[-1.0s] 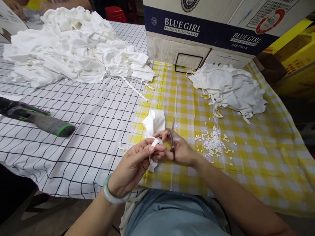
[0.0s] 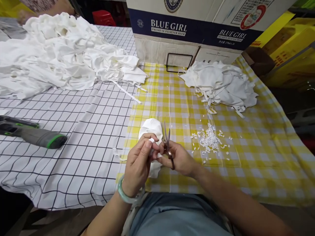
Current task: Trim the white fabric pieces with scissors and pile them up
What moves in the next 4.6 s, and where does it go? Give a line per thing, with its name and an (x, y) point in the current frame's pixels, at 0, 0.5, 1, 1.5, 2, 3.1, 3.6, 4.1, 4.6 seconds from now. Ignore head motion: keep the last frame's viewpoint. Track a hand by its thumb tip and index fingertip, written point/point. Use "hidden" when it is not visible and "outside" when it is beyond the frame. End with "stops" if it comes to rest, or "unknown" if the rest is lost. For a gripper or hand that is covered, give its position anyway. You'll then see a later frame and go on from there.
metal scissors: (167, 144) (177, 157) (178, 158) (178, 157) (203, 162) (259, 70) (158, 100) (161, 161) (182, 167)
white fabric piece with straps: (151, 138) (152, 136) (153, 136) (153, 136) (161, 141) (223, 74) hidden hidden hidden
white fabric piece with straps: hidden hidden hidden hidden hidden hidden (115, 67) (142, 122) (139, 130)
left hand: (150, 142)/(160, 152) (165, 149)/(173, 158) (169, 151)/(174, 161) (172, 152)/(176, 160) (198, 151)/(199, 163) (153, 75)/(150, 73) (149, 109)/(146, 114) (142, 141)/(145, 138) (153, 154)/(157, 158)
right hand: (154, 162)/(162, 153) (171, 170)/(185, 165) (173, 169)/(186, 166) (173, 169)/(188, 168) (197, 162)/(209, 172) (237, 73)/(254, 66) (146, 103)/(154, 105) (148, 171)/(156, 164) (166, 169)/(174, 166)

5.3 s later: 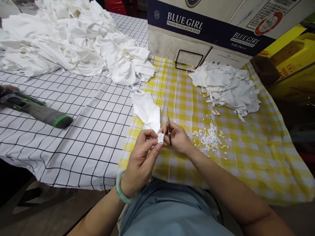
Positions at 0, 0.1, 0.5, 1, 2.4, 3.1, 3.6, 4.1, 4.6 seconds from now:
metal scissors: (169, 129) (168, 135) (180, 150) (180, 151) (178, 146) (187, 149) (193, 151) (201, 110) (173, 101)
white fabric piece with straps: (148, 113) (148, 115) (154, 119) (157, 120) (154, 117) (160, 119) (164, 121) (160, 140) (160, 129)
left hand: (162, 144)/(169, 147) (161, 140)/(169, 145) (171, 141)/(175, 152) (174, 143)/(176, 155) (170, 137)/(172, 150) (181, 141)/(185, 152) (189, 142)/(190, 153) (147, 113)/(151, 113) (151, 89)/(149, 91)
right hand: (156, 139)/(165, 134) (155, 145)/(162, 140) (172, 164)/(184, 155) (173, 163)/(188, 158) (172, 157)/(185, 153) (183, 158)/(197, 158) (189, 156)/(202, 160) (189, 113)/(195, 113) (158, 109)/(167, 106)

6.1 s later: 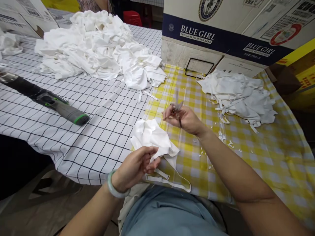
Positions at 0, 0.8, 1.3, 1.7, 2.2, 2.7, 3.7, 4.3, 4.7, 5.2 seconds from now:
metal scissors: (177, 110) (187, 131) (188, 149) (189, 155) (191, 154) (193, 155) (179, 138) (206, 101) (204, 129) (207, 127)
white fabric piece with straps: (154, 140) (157, 132) (157, 135) (161, 134) (164, 134) (168, 133) (171, 143) (246, 86) hidden hidden
white fabric piece with straps: hidden hidden hidden hidden hidden hidden hidden hidden (165, 110) (166, 118)
white fabric piece with straps: hidden hidden hidden hidden hidden hidden hidden hidden (149, 94) (144, 103)
left hand: (156, 147)/(156, 158) (159, 148)/(164, 154) (173, 140)/(177, 149) (182, 145)/(186, 154) (187, 147)/(191, 153) (191, 147)/(193, 156) unknown
right hand: (165, 125)/(165, 122) (173, 132)/(176, 131) (174, 159)/(181, 156) (180, 166)/(193, 164) (183, 164)/(196, 164) (185, 163)/(198, 166) (174, 142)/(176, 136) (201, 108)/(203, 113) (200, 135)/(199, 136) (198, 133)/(205, 129)

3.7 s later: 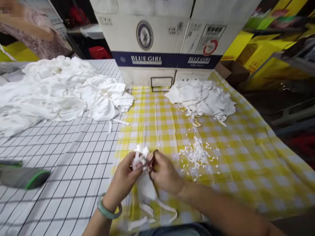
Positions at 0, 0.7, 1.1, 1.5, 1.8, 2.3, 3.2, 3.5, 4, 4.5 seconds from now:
metal scissors: (153, 161) (170, 114) (175, 143) (177, 140) (167, 142) (154, 134) (140, 166) (148, 162) (149, 160) (150, 155)
white fabric piece with straps: (144, 172) (195, 93) hidden hidden hidden hidden hidden hidden hidden hidden
white fabric piece with straps: hidden hidden (136, 133) (137, 142) (141, 165) (139, 167) (131, 191) (137, 189) (135, 183) (136, 187)
white fabric piece with straps: hidden hidden (114, 125) (111, 135) stops
right hand: (149, 167)/(148, 161) (168, 121)/(172, 124) (172, 151)/(174, 150) (170, 148)/(176, 142) (159, 150)/(167, 145) (143, 144)/(150, 137) (125, 178)/(134, 168) (139, 174)/(143, 163) (142, 165)/(145, 164) (134, 167)/(143, 162)

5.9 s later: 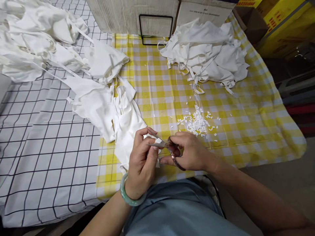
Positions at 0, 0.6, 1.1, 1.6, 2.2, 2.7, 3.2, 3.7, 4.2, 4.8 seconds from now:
metal scissors: (168, 146) (189, 142) (175, 124) (140, 102) (148, 131) (140, 122) (153, 152) (160, 153) (161, 152) (188, 150)
white fabric piece with straps: (132, 146) (141, 147) (144, 166) (108, 176) (109, 157) (125, 154) (131, 173) (118, 166) (120, 163) (134, 160)
left hand: (157, 144)/(163, 150) (185, 136)/(189, 144) outside (68, 158)/(50, 166) (138, 182)/(140, 195) (115, 176)/(121, 189) (120, 153)/(132, 161) (141, 152)/(149, 164) (146, 153)/(155, 160) (183, 143)/(184, 154)
right hand: (159, 161)/(177, 154) (180, 150)/(196, 153) (172, 132)/(157, 132) (121, 118)/(130, 126) (134, 153)/(125, 150) (124, 137)/(127, 131) (133, 176)/(142, 160) (150, 173)/(167, 161) (152, 169)/(170, 160) (179, 157)/(194, 163)

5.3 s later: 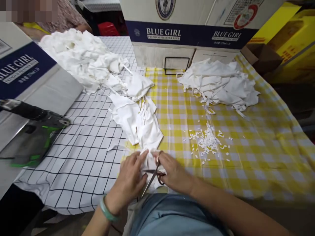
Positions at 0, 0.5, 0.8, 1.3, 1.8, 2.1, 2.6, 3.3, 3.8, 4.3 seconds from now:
metal scissors: (156, 172) (250, 52) (170, 122) (164, 135) (158, 133) (179, 147) (179, 159) (191, 156) (219, 143) (147, 127)
white fabric piece with straps: (151, 168) (214, 69) (217, 80) stops
white fabric piece with straps: (149, 126) (149, 126) (150, 129) (143, 135) (152, 145) (157, 147) (157, 145) (162, 143) (164, 142) (156, 162)
left hand: (144, 174)/(149, 156) (185, 93)/(193, 80) (137, 127)/(147, 119) (137, 154)/(138, 158) (145, 164)/(156, 168) (152, 146)/(160, 154) (166, 151)/(172, 162) (184, 147)/(187, 157) (195, 161)/(191, 178) (161, 191)/(155, 199)
right hand: (159, 179)/(156, 170) (232, 62)/(249, 51) (166, 129)/(170, 124) (152, 146)/(156, 141) (148, 147)/(152, 147) (163, 157)/(169, 151) (175, 172)/(188, 169) (184, 165)/(198, 168) (206, 147)/(203, 148) (150, 129)/(151, 128)

